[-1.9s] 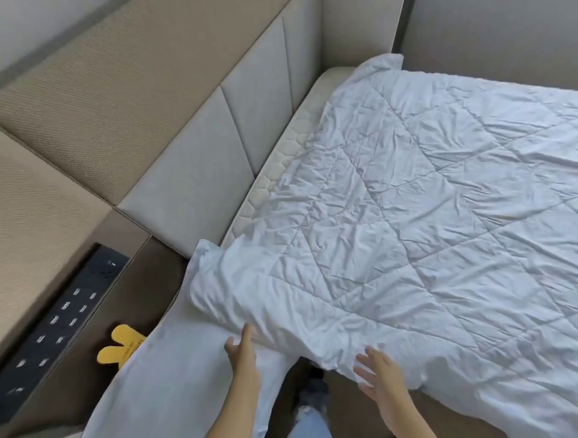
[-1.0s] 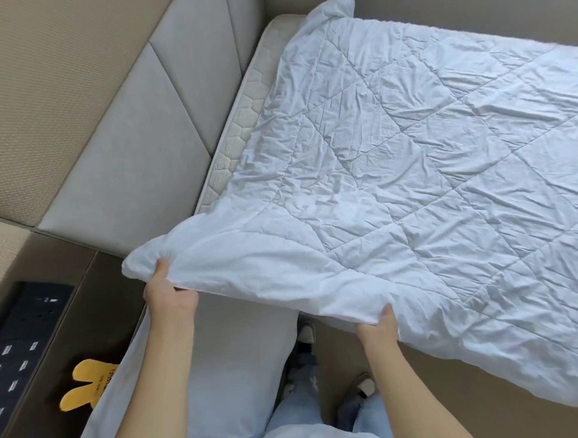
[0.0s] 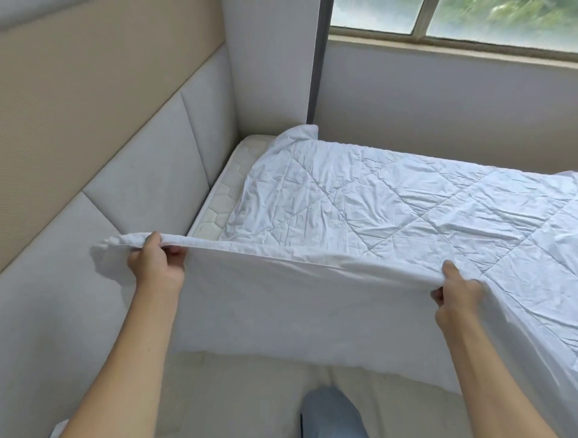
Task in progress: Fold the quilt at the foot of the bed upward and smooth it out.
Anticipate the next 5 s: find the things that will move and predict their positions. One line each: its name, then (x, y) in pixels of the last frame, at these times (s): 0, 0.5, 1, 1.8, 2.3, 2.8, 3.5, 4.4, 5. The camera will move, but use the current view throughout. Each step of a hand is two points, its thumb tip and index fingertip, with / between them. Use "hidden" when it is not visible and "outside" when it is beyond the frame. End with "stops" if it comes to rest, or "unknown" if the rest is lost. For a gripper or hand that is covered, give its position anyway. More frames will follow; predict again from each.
white quilt: (397, 253) (359, 225) (340, 236) (453, 257) (453, 257) (453, 257) (453, 257) outside outside
left hand: (165, 237)/(156, 238) (242, 188)/(241, 187) (269, 236)/(256, 226) (278, 264)/(265, 240) (415, 385)/(387, 281) outside outside outside outside
right hand: (445, 259)/(451, 275) (394, 202)/(394, 207) (338, 227)/(346, 217) (372, 271)/(382, 250) (533, 402)/(553, 308) outside outside outside outside

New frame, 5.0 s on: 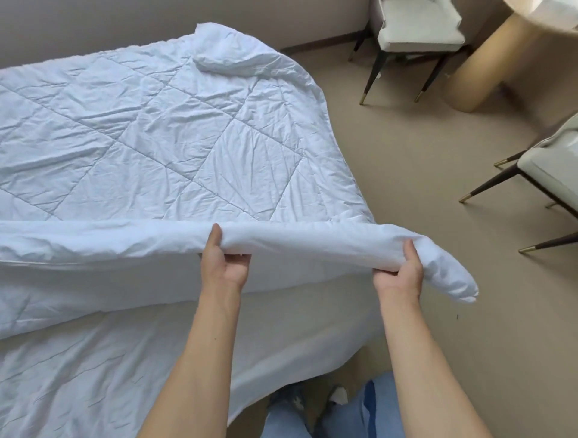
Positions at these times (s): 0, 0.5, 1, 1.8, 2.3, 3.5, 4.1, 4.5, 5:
white quilt: (172, 185) (169, 148) (200, 135) (198, 159) (120, 191) stops
left hand: (224, 223)/(226, 226) (214, 150)/(195, 163) (233, 124)/(217, 117) (234, 248)/(219, 239) (267, 196)/(236, 158) (538, 85)/(520, 37) outside outside outside
right hand: (400, 237)/(397, 233) (380, 139)/(386, 144) (306, 114)/(316, 113) (349, 203)/(354, 195) (341, 152)/(352, 111) outside outside outside outside

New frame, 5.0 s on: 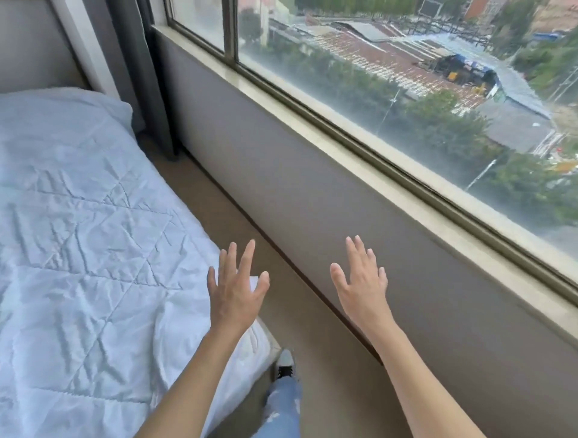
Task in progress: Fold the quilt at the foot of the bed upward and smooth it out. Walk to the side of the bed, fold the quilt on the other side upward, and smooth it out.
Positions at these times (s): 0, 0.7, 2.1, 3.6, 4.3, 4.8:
white quilt: (90, 262) (90, 262) (92, 244) outside outside outside
left hand: (262, 273)/(248, 243) (188, 256)/(164, 268) (246, 315)/(247, 315) outside outside outside
right hand: (337, 264)/(349, 238) (191, 203)/(181, 194) (229, 256)/(245, 262) outside outside outside

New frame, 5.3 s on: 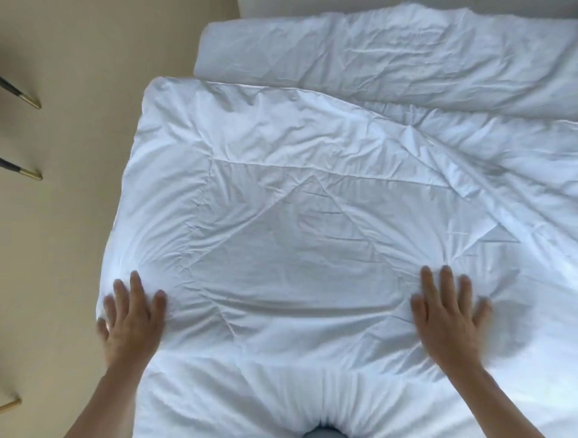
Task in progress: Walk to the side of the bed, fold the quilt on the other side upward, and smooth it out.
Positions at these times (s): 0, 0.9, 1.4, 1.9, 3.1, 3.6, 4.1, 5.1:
white quilt: (361, 230) (518, 217) (518, 217) (518, 217) (518, 217) outside outside outside

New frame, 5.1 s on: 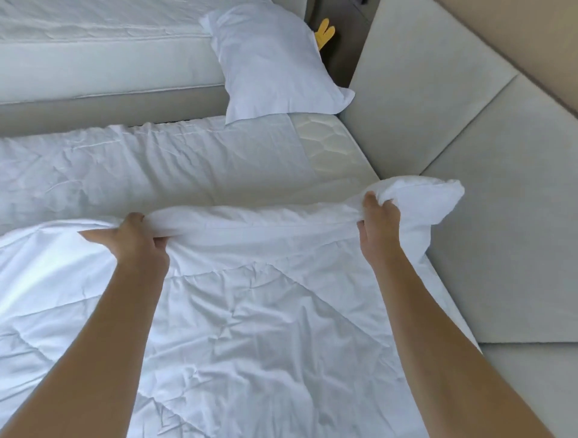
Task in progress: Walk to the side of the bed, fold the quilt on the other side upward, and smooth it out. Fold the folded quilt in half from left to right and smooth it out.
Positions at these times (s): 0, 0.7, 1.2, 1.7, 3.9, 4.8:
white quilt: (217, 307) (247, 306) (233, 334) (244, 326) outside outside
left hand: (145, 215)/(128, 211) (188, 257)/(171, 242) (132, 365)/(115, 339) (227, 408)/(217, 372) outside outside
right hand: (367, 193)/(367, 194) (310, 220)/(315, 203) (397, 289)/(409, 272) (408, 361)/(416, 337) outside outside

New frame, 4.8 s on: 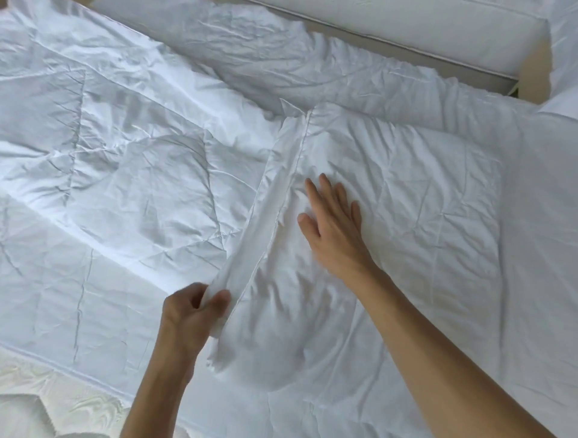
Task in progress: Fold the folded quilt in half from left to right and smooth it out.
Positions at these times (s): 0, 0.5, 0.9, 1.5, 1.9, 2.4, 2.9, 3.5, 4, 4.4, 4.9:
white quilt: (262, 208) (272, 210) (331, 236) (361, 239) (324, 235) (321, 235) (317, 236) (339, 223) (344, 219) (343, 213) (315, 232)
left hand: (232, 295)/(223, 313) (294, 187)/(261, 181) (327, 161)/(305, 168) (365, 245)/(361, 213) (314, 272)/(310, 242) (315, 270)/(312, 241) (269, 294)/(265, 260) (334, 198)/(331, 173) (360, 158)/(355, 132) (353, 194)/(350, 168) (309, 283)/(310, 246)
right hand: (304, 215)/(309, 182) (337, 221)/(343, 191) (473, 211)/(476, 229) (437, 257)/(453, 233) (375, 304)/(395, 281) (376, 302)/(395, 280) (410, 353)/(426, 331) (437, 245)/(455, 230) (438, 183)/(450, 171) (441, 205)/(455, 190) (414, 327)/(431, 301)

